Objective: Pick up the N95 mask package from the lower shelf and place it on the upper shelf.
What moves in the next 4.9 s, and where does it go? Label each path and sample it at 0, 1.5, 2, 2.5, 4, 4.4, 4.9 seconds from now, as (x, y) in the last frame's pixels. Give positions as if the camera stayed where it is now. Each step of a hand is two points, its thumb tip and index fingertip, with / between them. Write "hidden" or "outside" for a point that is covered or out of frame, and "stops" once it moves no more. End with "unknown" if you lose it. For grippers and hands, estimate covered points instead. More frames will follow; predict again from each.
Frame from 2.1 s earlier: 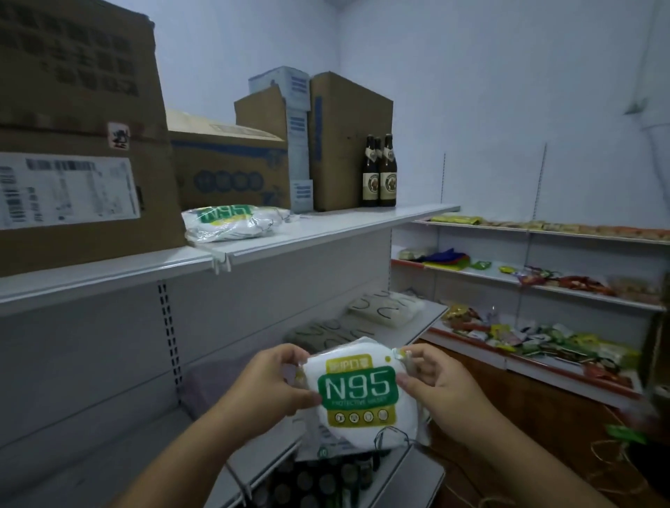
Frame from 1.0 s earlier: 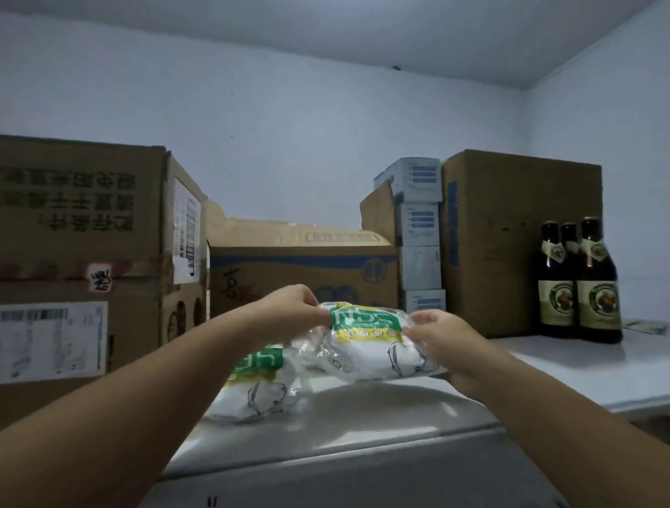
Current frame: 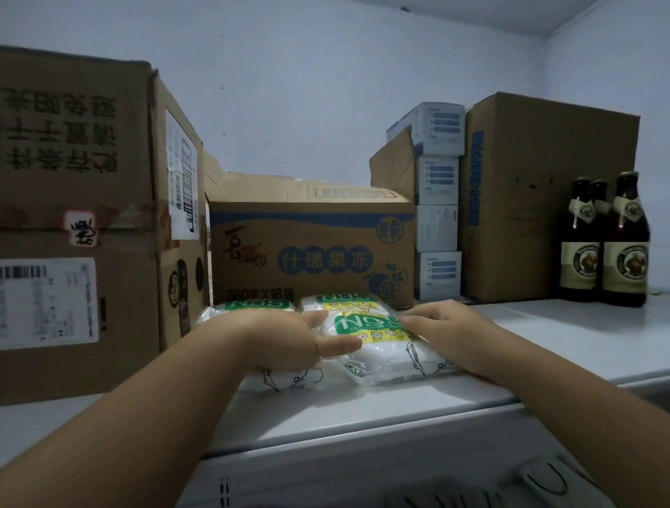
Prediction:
N95 mask package: (381, 344) hidden hidden hidden (366, 350) stops

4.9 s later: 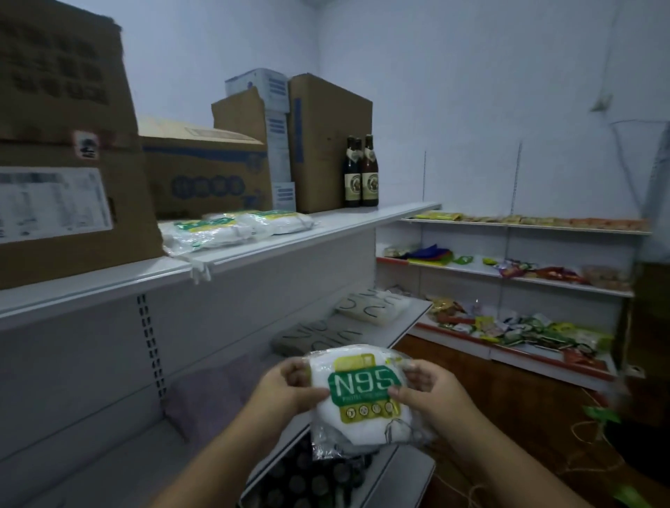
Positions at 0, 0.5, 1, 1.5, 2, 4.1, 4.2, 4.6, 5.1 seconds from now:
N95 mask package: (363, 396) (387, 277) (267, 183) (204, 194) (192, 211) hidden hidden hidden hidden
left hand: (324, 400)/(318, 374) (354, 277)/(348, 265) (231, 170)/(215, 158) (199, 189)/(186, 187) (190, 216)/(188, 206) unknown
right hand: (386, 397)/(391, 378) (415, 277)/(411, 261) (281, 173)/(282, 183) (203, 190)/(209, 196) (191, 198)/(194, 193) unknown

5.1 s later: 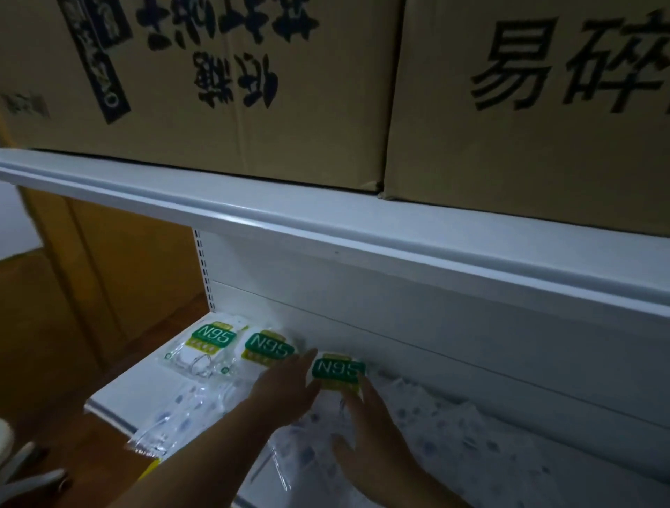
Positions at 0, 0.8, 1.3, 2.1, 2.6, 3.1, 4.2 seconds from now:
N95 mask package: (338, 377) (372, 370) outside hidden hidden hidden outside
left hand: (321, 374)/(314, 341) (342, 365)/(352, 314) (471, 486)/(512, 433) unknown
right hand: (330, 427)/(341, 367) (359, 395)/(391, 352) outside unknown

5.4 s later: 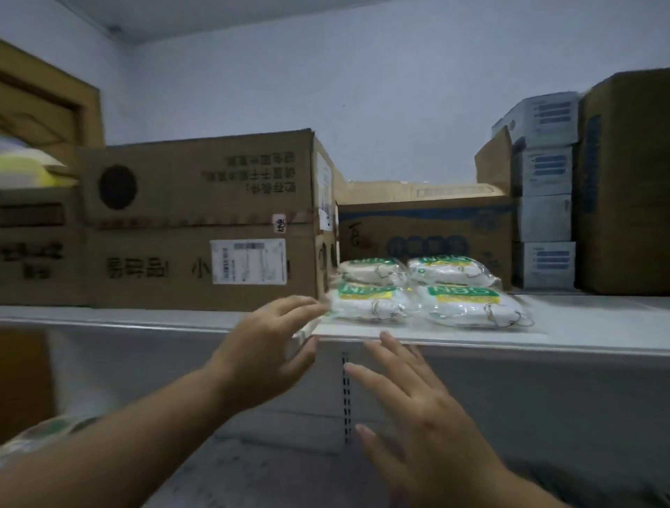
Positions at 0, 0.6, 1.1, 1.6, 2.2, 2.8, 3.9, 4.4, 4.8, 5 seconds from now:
N95 mask package: hidden (84, 437) (84, 437) (84, 437) (83, 436) (85, 402) outside outside (417, 290) (404, 277)
left hand: (315, 338)/(327, 305) outside outside/(0, 424) (11, 446)/(21, 413) (66, 431)/(77, 418) (61, 413)/(85, 380) outside (355, 430)/(367, 384) (372, 262)/(368, 261) (358, 244)/(349, 253)
right hand: (353, 438)/(338, 379) outside/(69, 496) outside/(37, 470) (42, 463)/(68, 426) (81, 435)/(110, 423) (88, 407)/(120, 370) outside outside (439, 261)/(445, 292) (429, 253)/(443, 275)

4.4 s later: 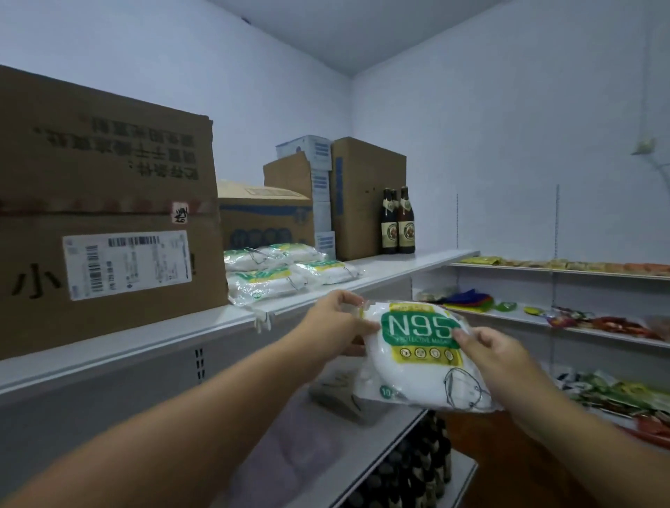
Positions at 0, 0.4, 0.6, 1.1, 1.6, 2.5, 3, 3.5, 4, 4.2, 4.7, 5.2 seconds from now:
N95 mask package: (421, 349) (329, 257) (302, 253) (271, 263) (263, 265) stops
left hand: (375, 329)/(366, 306) (294, 244)/(286, 244) (265, 232)/(254, 240) (265, 274)/(256, 269) (248, 247)/(231, 212) unknown
right hand: (451, 329)/(444, 347) (345, 238)/(350, 256) (314, 236)/(321, 250) (275, 248)/(275, 254) (275, 267)/(266, 235) outside unknown

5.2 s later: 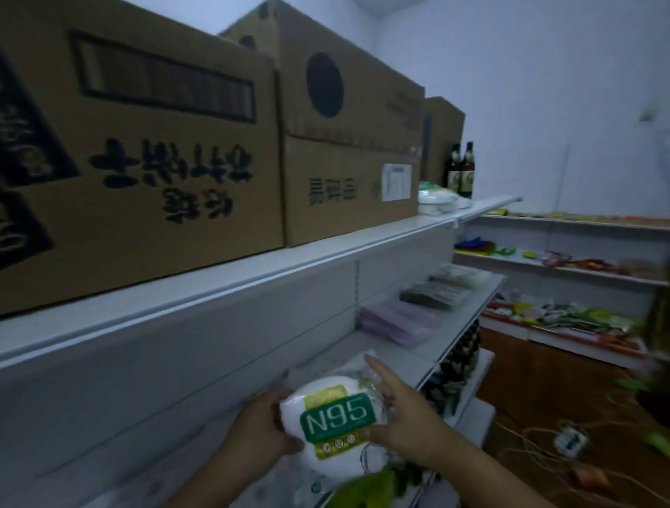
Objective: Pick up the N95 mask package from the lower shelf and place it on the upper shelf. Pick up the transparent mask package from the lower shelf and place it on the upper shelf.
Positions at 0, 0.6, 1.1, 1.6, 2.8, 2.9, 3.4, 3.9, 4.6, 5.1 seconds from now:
N95 mask package: (335, 427) (542, 342) (532, 272) (516, 233) (424, 201) (424, 200) (433, 198) (410, 192) (410, 192) hidden
left hand: (300, 458)/(301, 408) (516, 342)/(515, 322) (512, 271)/(511, 258) (505, 228)/(498, 219) (454, 183)/(442, 188) (457, 180)/(443, 182) (458, 180)/(445, 185) (495, 201)/(485, 200) (442, 367)/(412, 356) (379, 399)/(347, 391)
right hand: (353, 430)/(362, 353) (572, 339)/(576, 319) (555, 262)/(558, 259) (539, 221)/(538, 219) (444, 187)/(453, 195) (444, 187)/(449, 197) (459, 182)/(457, 190) (503, 206)/(503, 195) (462, 340)/(437, 318) (423, 387)/(400, 366)

